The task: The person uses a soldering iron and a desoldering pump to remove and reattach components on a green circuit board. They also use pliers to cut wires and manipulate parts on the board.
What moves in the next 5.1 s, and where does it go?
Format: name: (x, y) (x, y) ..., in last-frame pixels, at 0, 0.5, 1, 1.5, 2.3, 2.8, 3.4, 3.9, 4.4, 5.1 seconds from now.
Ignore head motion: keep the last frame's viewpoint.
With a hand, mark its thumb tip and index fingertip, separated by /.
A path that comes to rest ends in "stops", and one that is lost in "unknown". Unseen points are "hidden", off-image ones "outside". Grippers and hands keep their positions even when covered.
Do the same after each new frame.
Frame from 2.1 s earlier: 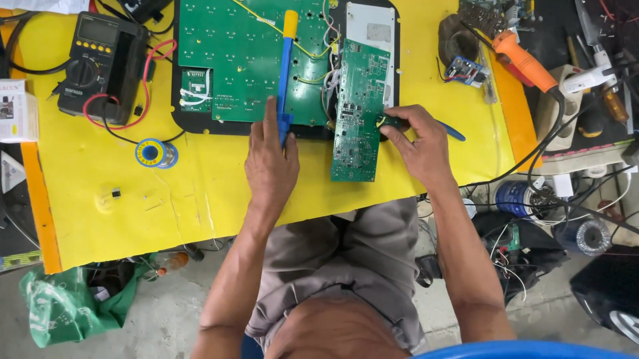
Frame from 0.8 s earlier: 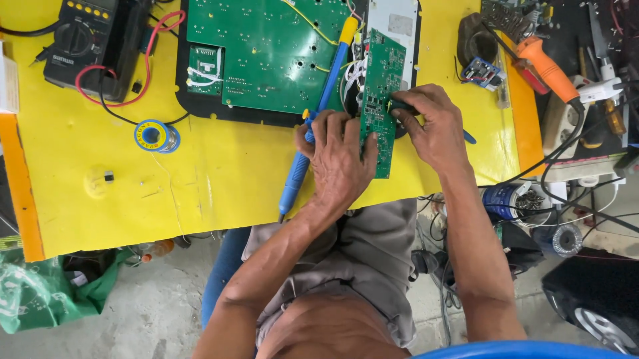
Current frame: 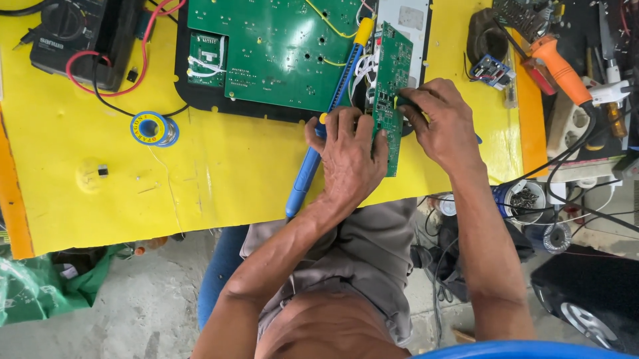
narrow green circuit board: (390, 100) (390, 100) (390, 99) (389, 97) (389, 97) (387, 98) (392, 103) (391, 98) (393, 100) (356, 92)
dark green cylindrical capacitor: (406, 101) (403, 100) (408, 101) (404, 100) (406, 99) (415, 96) (433, 110) (431, 111) (434, 111) (403, 114)
left hand: (380, 133)/(372, 132) (380, 131)/(372, 134) (377, 131)/(371, 133) (376, 131)/(372, 131) (374, 131)/(369, 129) (372, 134)/(364, 130) (363, 136)/(352, 106) (392, 137)/(400, 103) (417, 154)/(391, 110) (335, 126)/(333, 89)
right hand: (402, 105)/(399, 94) (398, 103)/(397, 93) (404, 108)/(402, 92) (399, 100)/(397, 91) (403, 105)/(402, 88) (409, 101)/(408, 89) (431, 117)/(432, 102) (429, 116)/(431, 101) (433, 116)/(433, 102) (398, 122)/(403, 104)

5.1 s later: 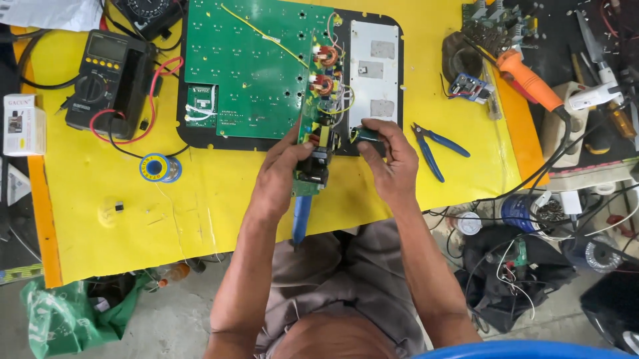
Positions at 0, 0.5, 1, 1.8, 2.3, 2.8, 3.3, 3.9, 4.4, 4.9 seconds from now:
dark green cylindrical capacitor: (366, 135) (338, 116) (336, 120) (334, 121) (332, 124) (333, 123) (329, 120) (332, 122) (333, 128) (352, 129)
left hand: (302, 151)/(303, 119) (322, 156)/(318, 115) (322, 155)/(318, 119) (323, 158)/(321, 125) (325, 159)/(322, 122) (325, 159)/(324, 122) (324, 155)/(324, 125) (324, 158)/(328, 130) (313, 158)/(319, 131) (308, 131)/(307, 124)
right hand: (362, 143)/(366, 126) (341, 123)/(335, 107) (339, 126)/(335, 112) (339, 128)/(333, 119) (339, 129)/(332, 121) (339, 126)/(333, 118) (337, 123)/(330, 120) (340, 126)/(334, 120) (336, 135)/(335, 125) (354, 131)/(354, 117)

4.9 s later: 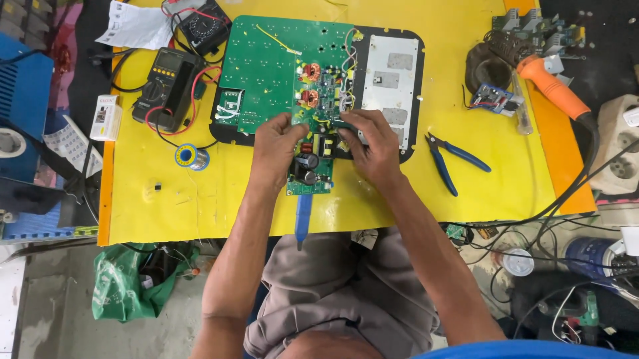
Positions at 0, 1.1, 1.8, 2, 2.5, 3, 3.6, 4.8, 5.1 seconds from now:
narrow green circuit board: (316, 125) (319, 136) (330, 136) stops
dark green cylindrical capacitor: (340, 124) (323, 130) (336, 132) stops
left hand: (305, 126)/(306, 121) (303, 144)/(310, 131) (314, 145)/(324, 134) (317, 145)/(327, 135) (319, 145)/(328, 137) (322, 146)/(320, 128) (325, 147)/(322, 128) (315, 144)/(314, 127) (317, 144)/(316, 127)
right hand: (343, 126)/(341, 112) (324, 133)/(323, 119) (339, 136)/(338, 122) (338, 138)/(338, 125) (336, 140)/(339, 125) (339, 141)/(338, 125) (343, 139)/(339, 124) (333, 136)/(329, 123) (333, 137)/(330, 123)

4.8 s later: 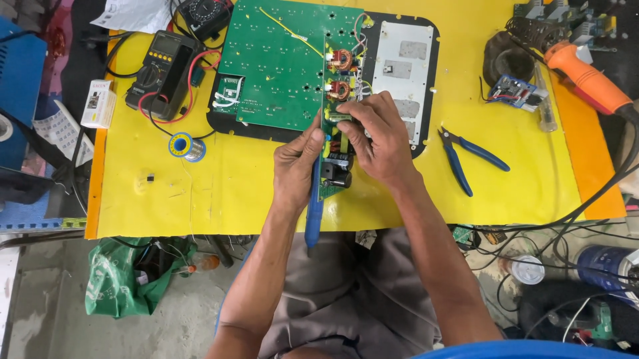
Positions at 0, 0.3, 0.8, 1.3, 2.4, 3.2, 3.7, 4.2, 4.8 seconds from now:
narrow green circuit board: (335, 122) (336, 122) (336, 122) (329, 121) stops
dark green cylindrical capacitor: (341, 117) (343, 118) (344, 116) (344, 119) (323, 117) (323, 115) (318, 116) (325, 113) (332, 117)
left hand: (319, 133)/(318, 114) (321, 132)/(320, 114) (321, 133)/(320, 113) (302, 128)/(307, 120) (312, 135)/(312, 123) (313, 135)/(315, 126) (315, 136)/(316, 124) (320, 143)/(315, 124) (319, 144)/(315, 124)
right hand: (340, 121)/(335, 107) (340, 122)/(337, 107) (346, 120)/(342, 105) (346, 126)/(344, 109) (327, 120)/(325, 103) (327, 118)/(326, 104) (320, 120)/(319, 102) (328, 114)/(328, 99) (336, 120)/(336, 108)

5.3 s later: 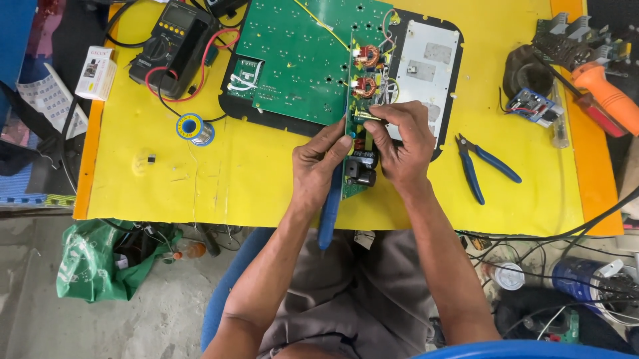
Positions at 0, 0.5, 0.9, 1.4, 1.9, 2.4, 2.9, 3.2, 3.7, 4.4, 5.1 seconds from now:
dark green cylindrical capacitor: (367, 116) (371, 117) (370, 117) (367, 116) (369, 116) (368, 117) (365, 116) (361, 115) (369, 116) (385, 103) (362, 114)
left hand: (351, 141)/(348, 119) (353, 142)/(351, 121) (354, 141)/(352, 120) (353, 143)/(351, 121) (356, 144)/(353, 120) (354, 143)/(352, 119) (357, 143)/(355, 119) (357, 141)/(354, 114) (357, 140)/(351, 113) (336, 140)/(334, 115) (338, 139)/(337, 114)
right hand: (369, 121)/(372, 110) (371, 121)/(375, 108) (370, 123)/(371, 108) (372, 119)/(371, 107) (373, 120)/(372, 107) (372, 121)/(373, 111) (368, 118)/(369, 108) (365, 118)/(365, 107) (361, 123)/(369, 96) (382, 106)/(383, 94) (359, 114)/(363, 106)

